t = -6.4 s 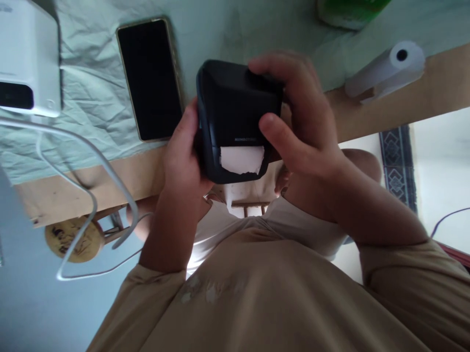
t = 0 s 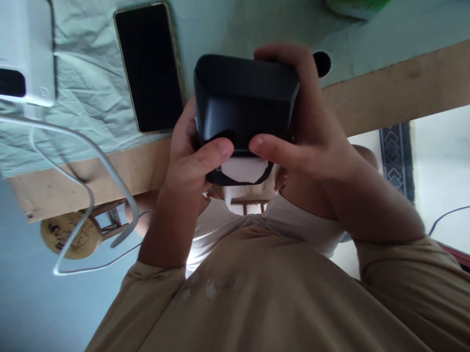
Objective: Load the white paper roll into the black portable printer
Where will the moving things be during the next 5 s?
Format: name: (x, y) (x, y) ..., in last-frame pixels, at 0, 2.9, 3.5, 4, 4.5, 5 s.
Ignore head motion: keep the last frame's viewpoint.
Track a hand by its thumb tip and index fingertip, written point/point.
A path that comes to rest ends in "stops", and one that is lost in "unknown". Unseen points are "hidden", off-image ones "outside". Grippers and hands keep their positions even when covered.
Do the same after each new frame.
white paper roll with wide core: (319, 66) (319, 66) (314, 65) hidden (248, 111) (248, 124)
white paper roll with narrow core: (245, 169) (381, 54) (390, 53) stops
right hand: (247, 150)/(249, 60) (354, 88)/(384, 21) (297, 101)/(309, 22) (298, 101)/outside (256, 132)/(256, 132) (367, 31)/outside

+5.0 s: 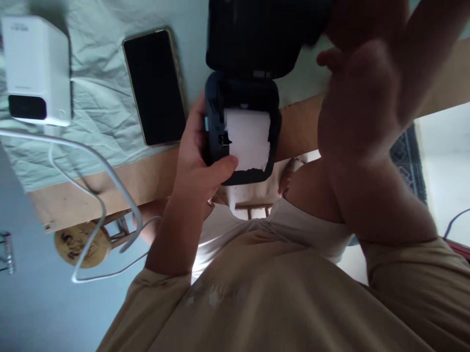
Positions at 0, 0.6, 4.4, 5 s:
white paper roll with wide core: (248, 135) (248, 164) hidden hidden
white paper roll with narrow core: (378, 63) (378, 63) (269, 110) (238, 133)
left hand: (240, 166)/(213, 92) (227, 138)/(225, 112) (218, 118)/(230, 105) (244, 157)/(226, 110)
right hand: (351, 50)/outside (251, 145)/(247, 78) (260, 128)/(241, 82) (257, 171)/(258, 161)

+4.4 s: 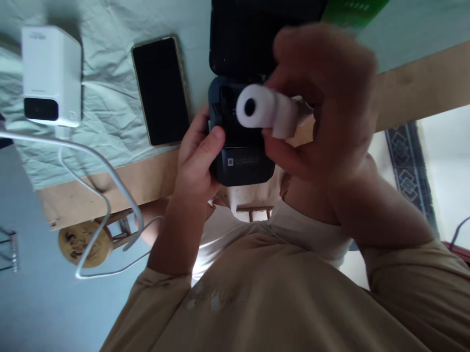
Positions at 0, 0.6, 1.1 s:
white paper roll with narrow core: (267, 110) (240, 132) (253, 162)
left hand: (219, 118)/(231, 106) (244, 156)/(227, 111) (243, 165)/(223, 112)
right hand: (260, 128)/(241, 84) (257, 170)/(258, 160) (301, 114)/(284, 82)

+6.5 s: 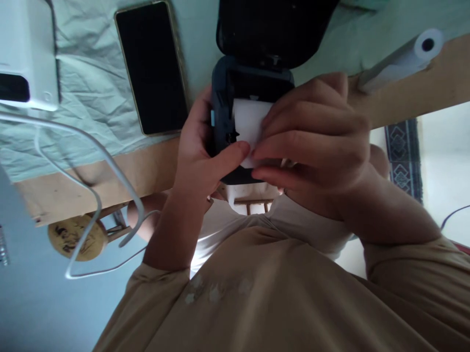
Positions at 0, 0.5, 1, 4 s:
black portable printer: (250, 119) (258, 117) (259, 118) (238, 118)
white paper roll with wide core: (251, 124) (260, 159) (258, 160) (229, 147)
left hand: (244, 147)/(231, 100) (244, 156)/(215, 90) (239, 142)/(233, 90) (192, 133)/(222, 62)
right hand: (261, 169)/(256, 155) (315, 60)/(269, 45) (267, 143)/(259, 61) (263, 137)/(248, 76)

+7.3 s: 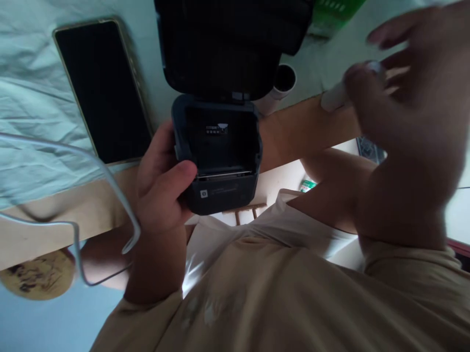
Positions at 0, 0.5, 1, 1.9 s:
white paper roll with narrow core: (350, 88) (298, 111) (225, 143) (228, 192)
left hand: (189, 165)/(187, 119) (187, 165)/(190, 123) (189, 164)/(195, 125) (216, 207)/(185, 119)

